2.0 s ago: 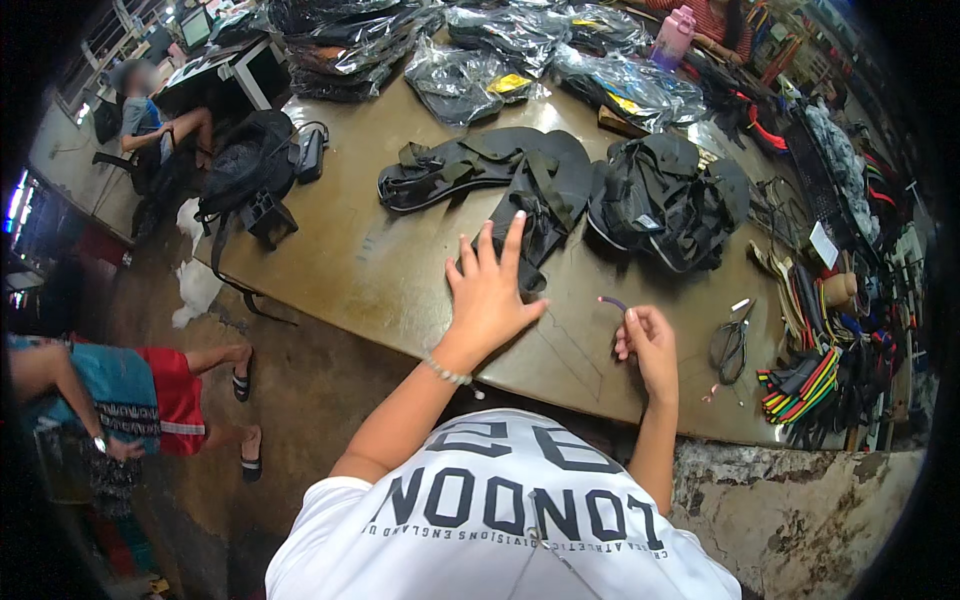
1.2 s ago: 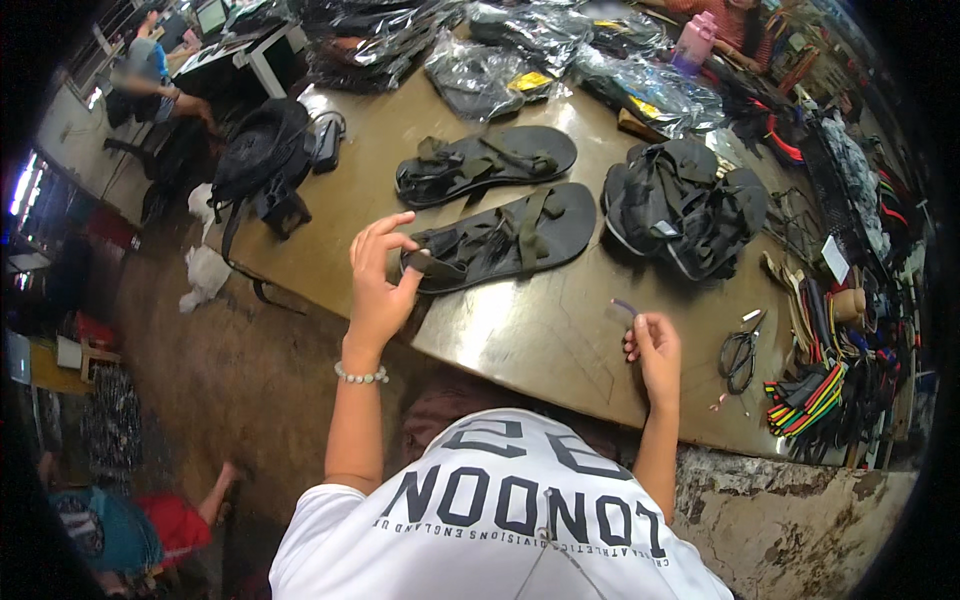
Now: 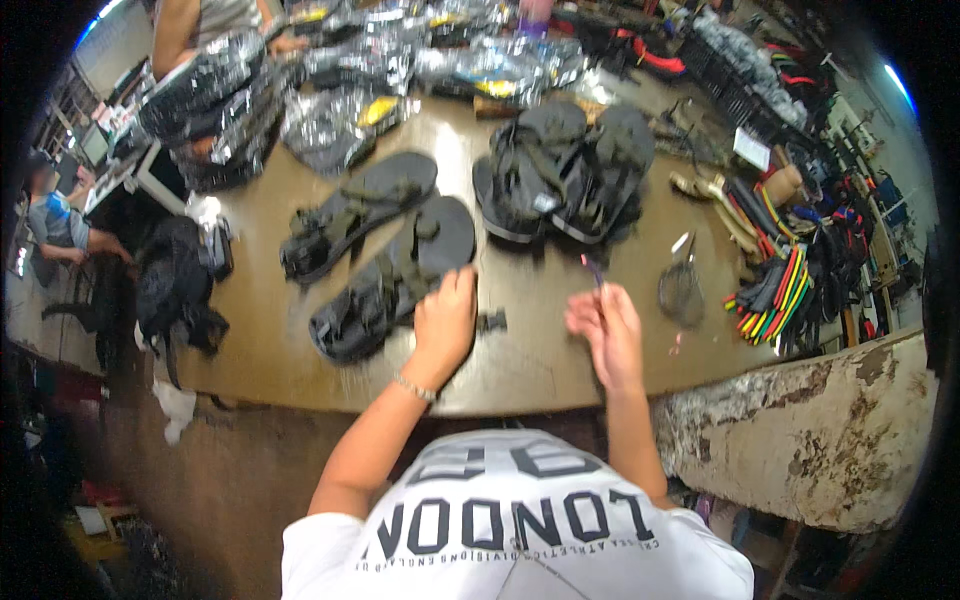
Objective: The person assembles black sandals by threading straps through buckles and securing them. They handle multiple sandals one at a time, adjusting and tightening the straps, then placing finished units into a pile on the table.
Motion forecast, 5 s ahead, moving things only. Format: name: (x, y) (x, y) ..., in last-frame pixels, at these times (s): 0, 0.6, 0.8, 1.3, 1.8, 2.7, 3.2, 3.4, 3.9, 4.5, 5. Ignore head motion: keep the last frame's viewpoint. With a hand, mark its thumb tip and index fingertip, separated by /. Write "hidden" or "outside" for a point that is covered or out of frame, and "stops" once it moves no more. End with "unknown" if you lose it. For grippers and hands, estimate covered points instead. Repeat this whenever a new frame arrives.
small curved purple stick: (594, 271) (511, 281) (509, 293) (502, 332) (500, 333) (497, 311) (492, 320) (490, 322) (489, 318) (484, 317) (492, 304)
left hand: (465, 294)/(468, 276) (483, 349)/(481, 326) (488, 339)/(482, 332) (474, 336)/(468, 333) (474, 334)/(468, 331) (450, 321)/(447, 320) (468, 310)/(458, 312) (467, 310)/(458, 313) (467, 305)/(458, 310) (466, 304)/(457, 309) (455, 364)/(449, 365)
right hand: (608, 289)/(594, 291) (521, 296)/(512, 301) (525, 302)/(518, 308) (511, 335)/(518, 338) (507, 339)/(513, 336) (507, 323)/(510, 324) (503, 327)/(508, 328) (499, 328)/(504, 326) (497, 325)/(503, 324) (492, 326)/(501, 329) (504, 315)/(505, 317)

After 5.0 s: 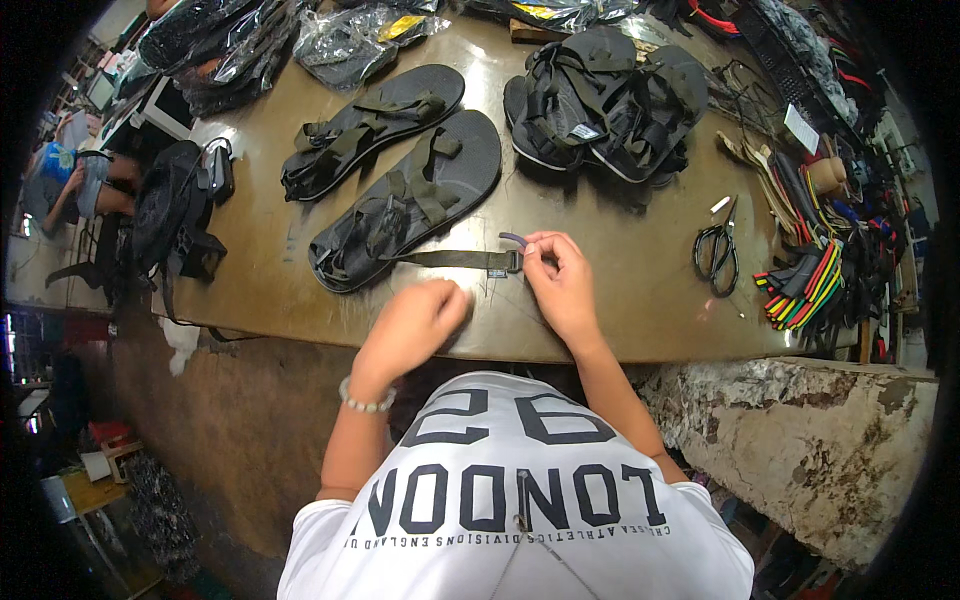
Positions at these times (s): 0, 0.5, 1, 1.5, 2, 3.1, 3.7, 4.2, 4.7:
black sandal with olive straps: (406, 201) (407, 200) (407, 201) (406, 202) (406, 201) (404, 202) (414, 225) (424, 231) (419, 232)
small curved purple stick: (514, 237) (552, 221) (527, 232) (509, 257) (510, 254) (537, 226) (659, 224) (680, 209) (675, 202)
left hand: (467, 300)/(460, 300) (479, 270)/(471, 265) (494, 267)/(492, 251) (480, 252)/(471, 251) (480, 248)/(470, 250) (491, 281)/(476, 268) (545, 311)/(541, 284) (557, 301)/(540, 281) (563, 302)/(572, 267)
right hand: (526, 251)/(527, 254) (569, 236)/(558, 241) (538, 244)/(532, 250) (519, 267)/(524, 270) (517, 264)/(522, 263) (552, 243)/(543, 247) (659, 242)/(641, 250) (686, 230)/(665, 233) (676, 227)/(646, 212)

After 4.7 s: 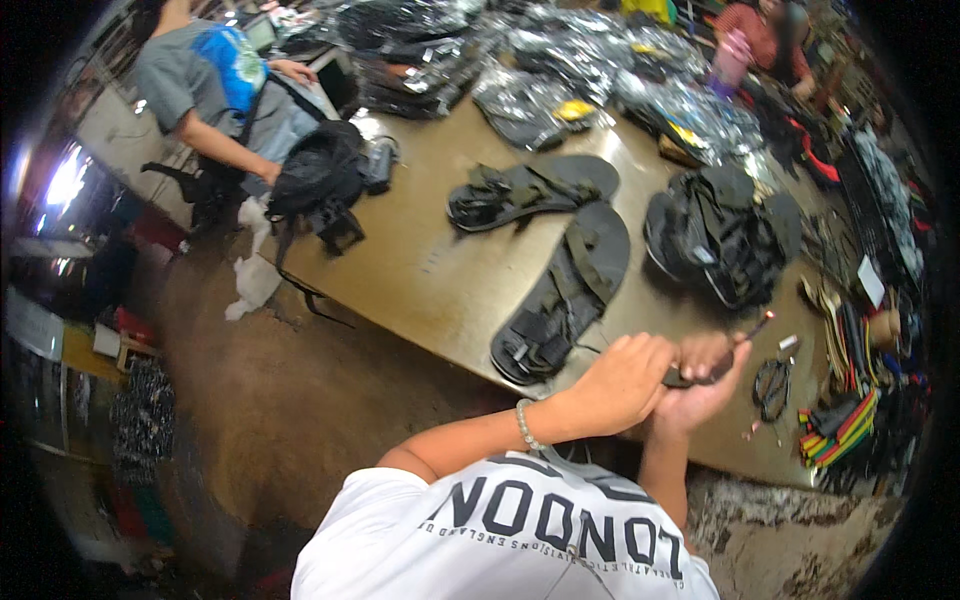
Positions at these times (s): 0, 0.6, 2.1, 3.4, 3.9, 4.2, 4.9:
black sandal with olive straps: (564, 294) (591, 345) (592, 348) (584, 345) (581, 346) (580, 344) (598, 335)
small curved purple stick: (756, 327) (769, 318) (659, 291) (648, 305) (657, 300) (644, 371) (654, 374)
left hand: (649, 387)/(666, 361) (611, 391)/(612, 367) (615, 359)/(623, 334) (628, 354)/(616, 335) (599, 330)/(605, 321) (609, 356)/(592, 345) (598, 317)/(592, 308)
right hand: (752, 347)/(733, 330) (781, 326)/(767, 322) (669, 308)/(664, 315) (657, 322)/(652, 311) (671, 317)/(656, 308) (648, 388)/(646, 378) (664, 385)/(661, 374)

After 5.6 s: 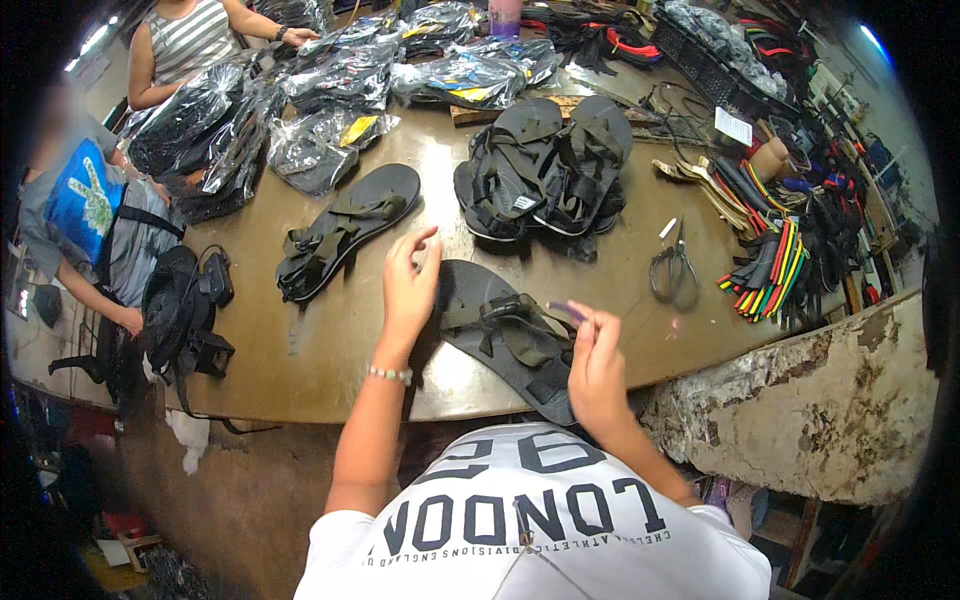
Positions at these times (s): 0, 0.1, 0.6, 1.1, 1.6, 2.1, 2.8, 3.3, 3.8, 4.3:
black sandal with olive straps: (507, 336) (510, 339) (525, 337) (523, 331) (540, 329) (568, 91) (571, 152) stops
black sandal with olive straps: (348, 231) (348, 231) (348, 231) (348, 231) (348, 231) (348, 231) (378, 274) (410, 351) (394, 308) (394, 298)
small curved purple stick: (567, 310) (594, 321) (658, 127) (593, 139) (454, 180) hidden hidden (472, 295) (448, 233) (444, 238)
left hand: (441, 247)/(433, 232) (467, 227)/(460, 213) (525, 212)/(490, 198) (466, 270)/(441, 246) (449, 273)/(445, 250) (329, 302)/(346, 289) (384, 301)/(368, 238) (414, 385)/(399, 323) (423, 297)/(406, 283) (340, 297)/(343, 276)
right hand: (583, 326)/(585, 315) (602, 340)/(607, 330) (667, 137)/(660, 136) (692, 140)/(687, 141) (480, 199)/(490, 177) (683, 68)/(696, 77) (731, 120)/(737, 122) (489, 307)/(487, 307) (463, 242)/(467, 242) (462, 244)/(458, 253)

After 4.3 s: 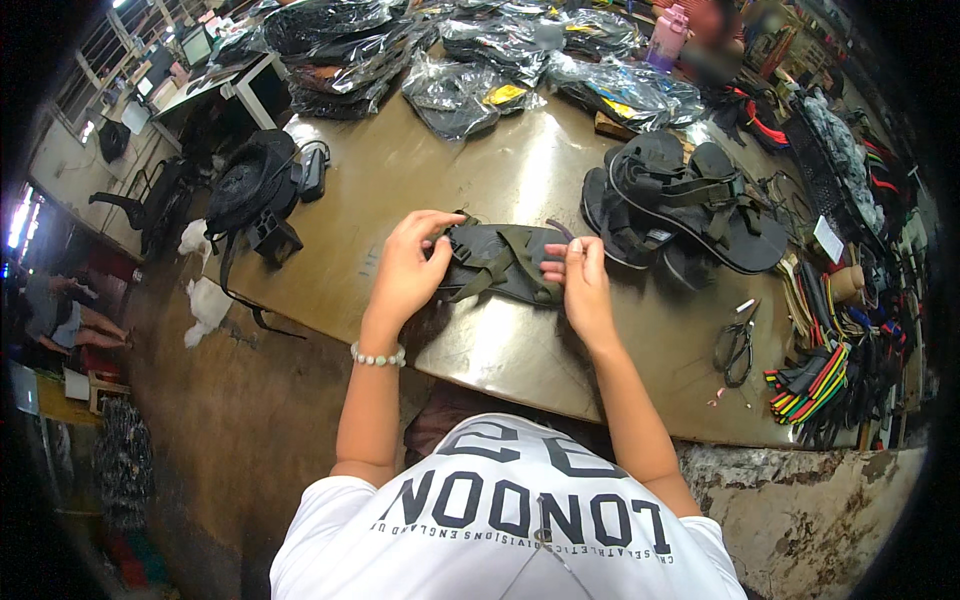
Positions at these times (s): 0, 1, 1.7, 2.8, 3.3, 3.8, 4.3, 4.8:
black sandal with olive straps: (495, 262) (472, 277) (579, 326) (558, 312) (568, 315) stops
small curved purple stick: (561, 228) (563, 218) (638, 270) (508, 197) (482, 270) (472, 299) (478, 273) (476, 285)
left hand: (445, 239)/(454, 222) (404, 312)/(409, 296) (526, 268)/(531, 256) (438, 309)/(438, 290) (464, 314)/(451, 299) (460, 316)/(454, 312) (454, 299)/(452, 290) (454, 297)/(450, 291)
right hand: (576, 241)/(566, 247) (569, 239)/(561, 241) (649, 292)/(646, 292) (519, 195)/(520, 207) (495, 274)/(502, 280) (487, 301)/(498, 297) (492, 278)/(499, 281) (488, 292)/(494, 288)

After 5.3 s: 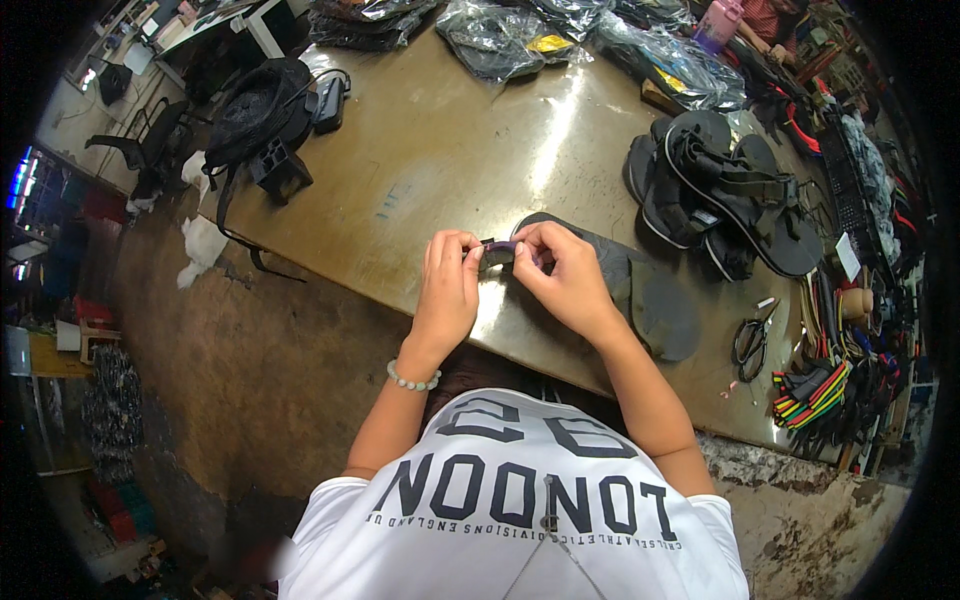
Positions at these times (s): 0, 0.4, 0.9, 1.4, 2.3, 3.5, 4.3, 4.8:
small curved purple stick: (502, 244) (507, 233) (539, 222) (538, 226) (519, 254) (565, 247) (531, 212) (564, 240)
left hand: (474, 254)/(472, 247) (441, 242)/(438, 244) (509, 280)/(512, 257) (512, 268)/(512, 256) (482, 258)/(483, 255) (512, 252)/(511, 244) (508, 266)/(507, 258) (525, 252)/(525, 249)
right hand: (516, 252)/(522, 246) (522, 245)/(530, 246) (558, 240)/(556, 239) (554, 239)/(550, 240) (532, 266)/(542, 263) (573, 255)/(575, 250) (545, 223)/(552, 231) (582, 248)/(581, 256)

